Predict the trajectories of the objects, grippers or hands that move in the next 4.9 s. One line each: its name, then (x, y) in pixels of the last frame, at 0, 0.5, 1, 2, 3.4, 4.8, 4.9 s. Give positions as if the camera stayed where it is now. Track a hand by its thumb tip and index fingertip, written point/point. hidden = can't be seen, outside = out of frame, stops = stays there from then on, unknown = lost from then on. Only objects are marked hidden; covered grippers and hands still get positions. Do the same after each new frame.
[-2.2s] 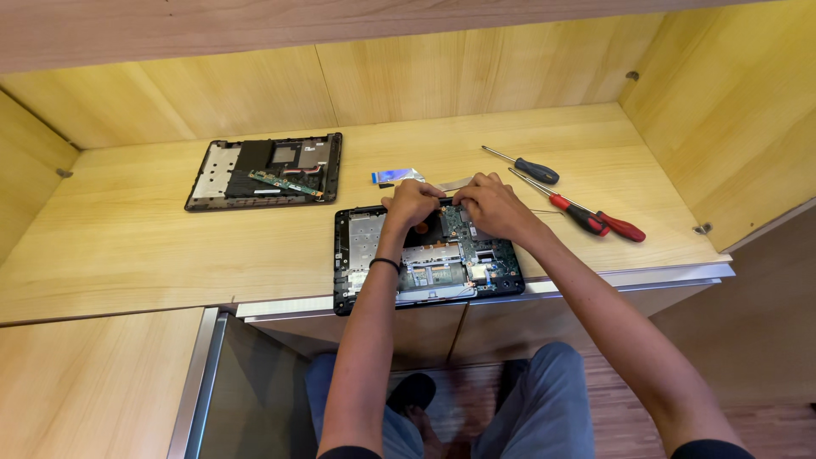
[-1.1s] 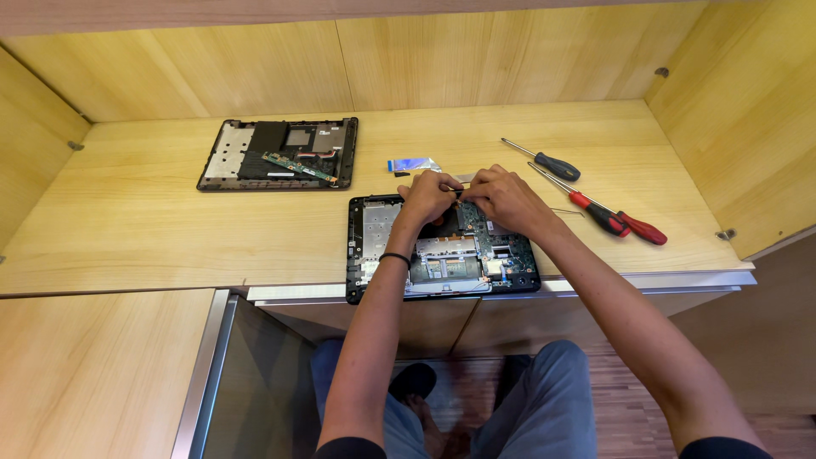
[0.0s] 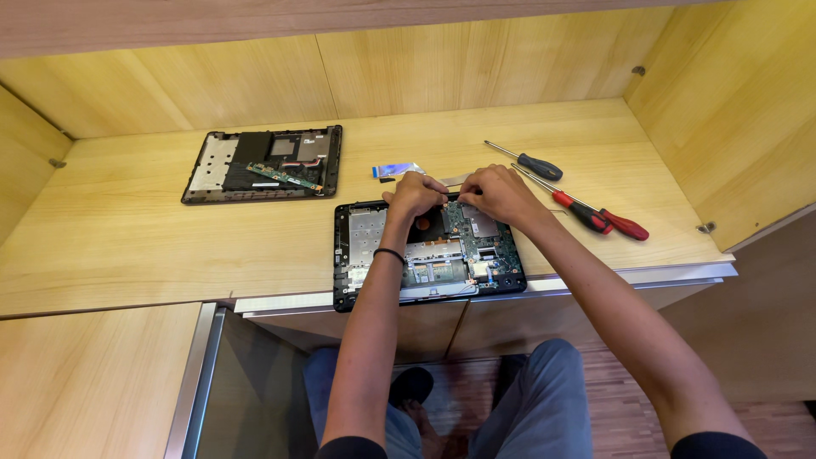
left hand: (445, 201)/(448, 189) (446, 204)/(449, 192) (452, 203)/(451, 193) (453, 199)/(451, 192) (440, 208)/(456, 207) (476, 223)/(491, 206) (479, 221)/(492, 205)
right hand: (464, 199)/(464, 198) (458, 205)/(468, 201) (463, 203)/(465, 202) (463, 200)/(465, 201) (499, 208)/(492, 198) (505, 205)/(502, 196) (500, 205)/(501, 196)

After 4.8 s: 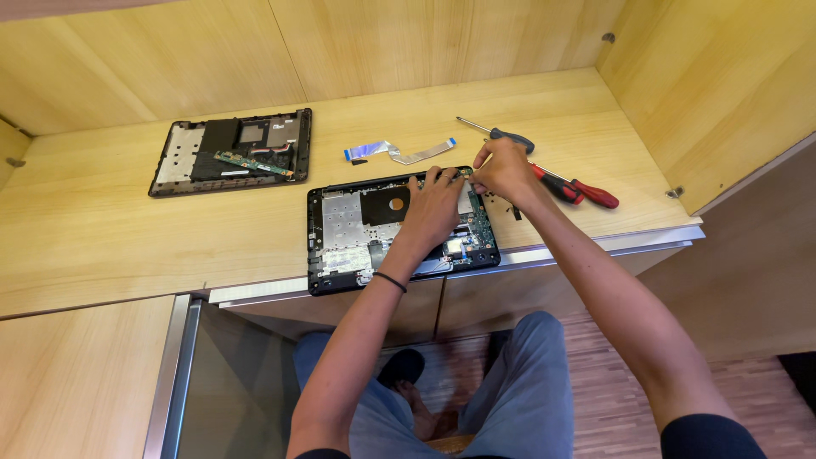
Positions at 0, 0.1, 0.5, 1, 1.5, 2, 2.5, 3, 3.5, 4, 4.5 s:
left hand: (450, 199)/(464, 181) (452, 197)/(465, 180) (460, 196)/(466, 181) (475, 200)/(467, 180) (464, 199)/(467, 182) (451, 194)/(466, 183) (453, 195)/(466, 184) (457, 197)/(467, 183) (455, 198)/(465, 185) (443, 253)/(445, 244) (444, 248)/(445, 250)
right hand: (478, 180)/(475, 171) (474, 180)/(474, 171) (475, 196)/(471, 196) (489, 232)/(475, 226) (483, 242)/(482, 238) (489, 247)/(489, 243) (464, 239)/(470, 237) (452, 241)/(453, 236) (455, 237)/(449, 236) (453, 237)/(463, 224) (460, 232)/(459, 218)

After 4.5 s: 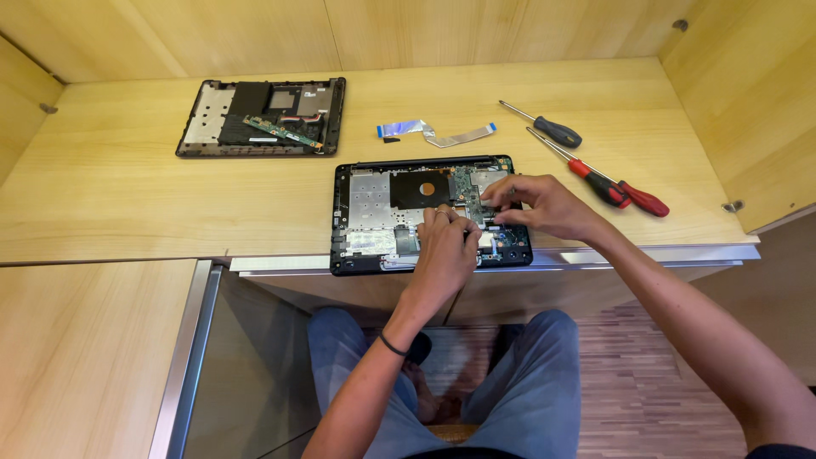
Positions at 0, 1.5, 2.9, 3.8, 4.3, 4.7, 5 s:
thin black antenna wire: hidden hidden (510, 191) (505, 186) (494, 184) (502, 181) (502, 181)
left hand: (476, 236)/(476, 238) (479, 239)/(477, 239) (490, 226)/(493, 230) (486, 232)/(489, 234) (469, 249)/(468, 249) stops
right hand: (495, 221)/(496, 206) (483, 227)/(486, 228) (527, 193)/(516, 181) (507, 179)/(502, 177) (477, 236)/(471, 235) stops

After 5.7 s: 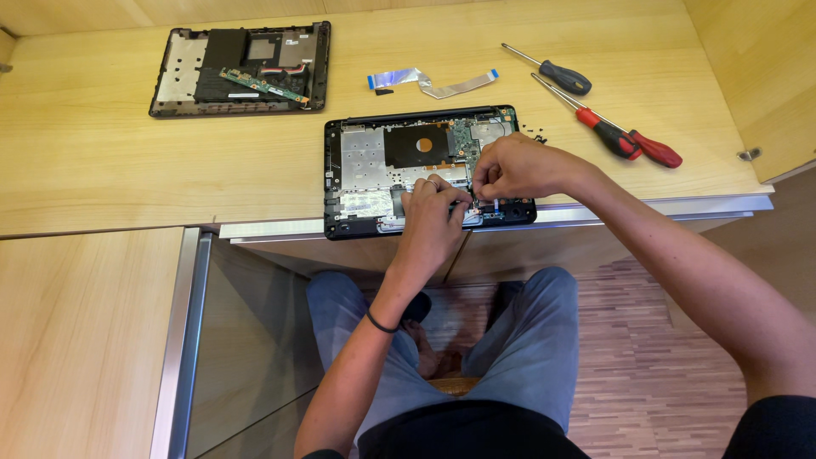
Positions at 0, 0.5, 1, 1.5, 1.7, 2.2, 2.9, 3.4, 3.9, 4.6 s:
left hand: (464, 205)/(470, 204) (464, 206)/(470, 204) (464, 205)/(470, 205) (465, 207)/(470, 207) (465, 206)/(470, 206) (465, 205)/(470, 205) (466, 212)/(476, 211) (466, 214)/(475, 210) (464, 213)/(475, 212) (484, 214)/(483, 190)
right hand: (482, 198)/(482, 196) (482, 199)/(481, 197) (481, 198)/(480, 197) (482, 199)/(481, 198) (481, 198)/(481, 200) (481, 199)/(481, 199) (481, 197)/(481, 196) (481, 197)/(478, 198) (478, 196)/(478, 197) (516, 154)/(503, 140)

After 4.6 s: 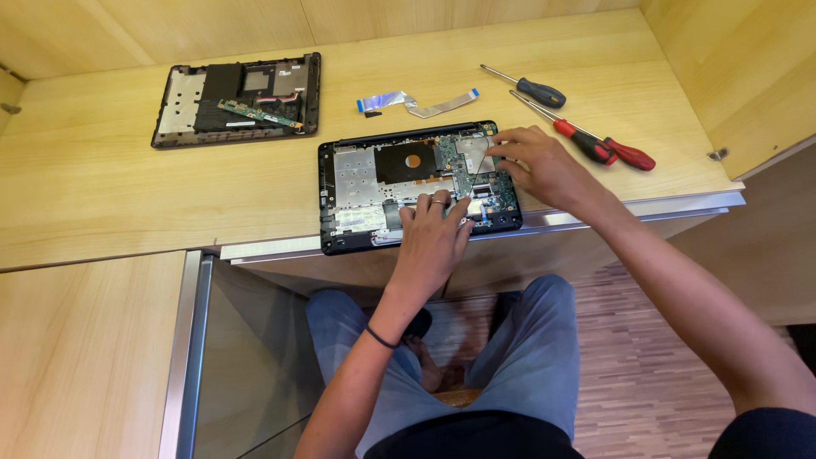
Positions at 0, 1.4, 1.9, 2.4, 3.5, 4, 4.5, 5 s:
silver ribbon cable with blue ends: (411, 103) (411, 103) (411, 103) (411, 103) (411, 103) (411, 103) (411, 103) (391, 48)
left hand: (470, 222)/(468, 200) (483, 206)/(473, 188) (480, 203)/(477, 182) (476, 213)/(473, 193) (387, 243)/(367, 217) (380, 244)/(380, 221) (382, 245)/(378, 215) (352, 247)/(331, 214)
right hand: (498, 165)/(485, 152) (504, 180)/(485, 181) (519, 154)/(496, 152) (539, 205)/(519, 197) (463, 251)/(460, 246) (398, 228)/(388, 231) (401, 93)/(390, 78) (374, 53)/(372, 54)

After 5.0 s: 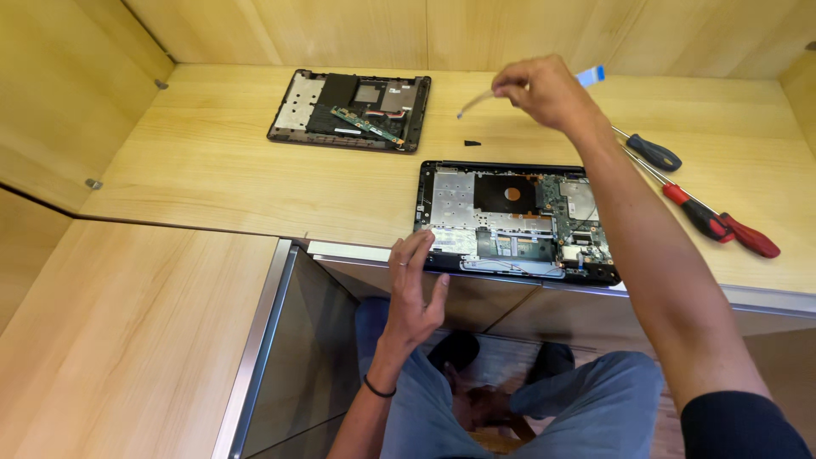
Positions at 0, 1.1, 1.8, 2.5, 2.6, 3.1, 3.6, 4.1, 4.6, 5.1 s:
silver ribbon cable with blue ends: (516, 89) (456, 208) (468, 211) (459, 208) (464, 204) (470, 210) (470, 208) (483, 203) stops
left hand: (444, 273)/(433, 238) (502, 228)/(502, 211) (515, 235)/(481, 204) (525, 222)/(540, 205) (526, 231)/(541, 215) (539, 232)/(547, 216) (536, 234)/(545, 217) (550, 231)/(558, 222) (550, 230)/(560, 227) (549, 231)/(559, 230)
right hand: (497, 91)/(493, 91) (545, 236)/(536, 226) (562, 254)/(558, 223) (573, 220)/(569, 204) (565, 222)/(563, 214) (559, 219)/(558, 222) (548, 210)/(561, 213) (571, 216)/(576, 222) stops

